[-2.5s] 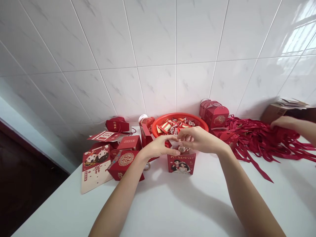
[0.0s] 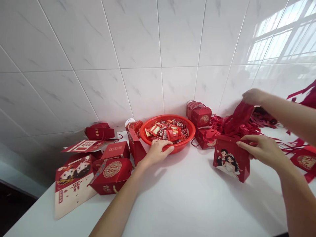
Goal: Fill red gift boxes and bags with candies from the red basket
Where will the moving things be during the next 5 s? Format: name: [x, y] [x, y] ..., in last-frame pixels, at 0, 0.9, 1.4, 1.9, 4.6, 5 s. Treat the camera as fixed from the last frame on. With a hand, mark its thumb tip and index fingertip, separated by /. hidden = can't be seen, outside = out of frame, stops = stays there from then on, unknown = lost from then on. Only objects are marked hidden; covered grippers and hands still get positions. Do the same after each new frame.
red gift box with wedding couple picture: [231, 159] [220, 134] [216, 124] stops
red gift bag with oval window: [137, 147] [137, 147] [137, 147] [140, 157] [168, 166] [168, 166]
left hand: [174, 147]/[174, 146] [173, 150]/[173, 145] [154, 138]/[164, 133] [142, 137]/[147, 138] [170, 142]/[172, 141] [169, 131]/[172, 127]

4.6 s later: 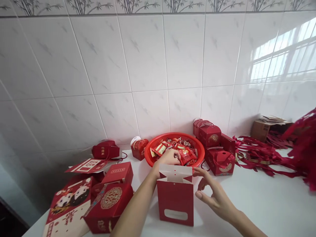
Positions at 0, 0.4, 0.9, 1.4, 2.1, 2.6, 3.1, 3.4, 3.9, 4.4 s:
left hand: [177, 163]/[180, 162] [176, 150]/[179, 146] [179, 151]/[182, 146] [176, 142]/[177, 140] [177, 145]/[177, 135] [174, 145]/[175, 135] [169, 156]/[175, 154] [173, 166]/[173, 165] [178, 170]/[176, 168] [177, 152]/[178, 148]
right hand: [195, 189]/[192, 168] [197, 182]/[193, 169] [197, 162]/[194, 158] [171, 156]/[173, 151] [181, 143]/[184, 143] [181, 144]/[185, 144] [181, 143]/[184, 144] [180, 143]/[182, 143] [181, 143]/[184, 144] [184, 142]/[187, 143]

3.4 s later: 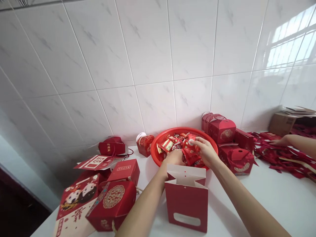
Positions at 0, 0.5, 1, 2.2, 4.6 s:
left hand: [181, 165]/[181, 164] [187, 170]/[185, 168] [186, 150]/[186, 146] [188, 173]/[187, 171] [179, 160]/[180, 161]

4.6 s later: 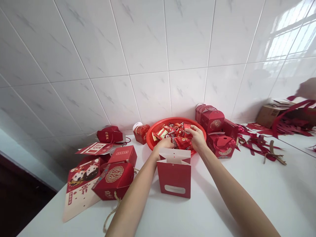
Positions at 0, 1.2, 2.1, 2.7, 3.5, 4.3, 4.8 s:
handful of red wrapped candies: [187, 135] [185, 133] [186, 132] [190, 138] [179, 151] [178, 159] hidden
left hand: [172, 146]/[172, 147] [173, 130]/[171, 120] [171, 124]/[172, 123] [174, 157]/[176, 153] [177, 165]/[179, 158] [178, 165]/[181, 152] [177, 162]/[179, 153]
right hand: [185, 129]/[187, 127] [182, 129]/[184, 128] [184, 125]/[187, 124] [184, 139]/[184, 133] [177, 148]/[182, 152] [172, 146]/[172, 154] [177, 143]/[176, 142]

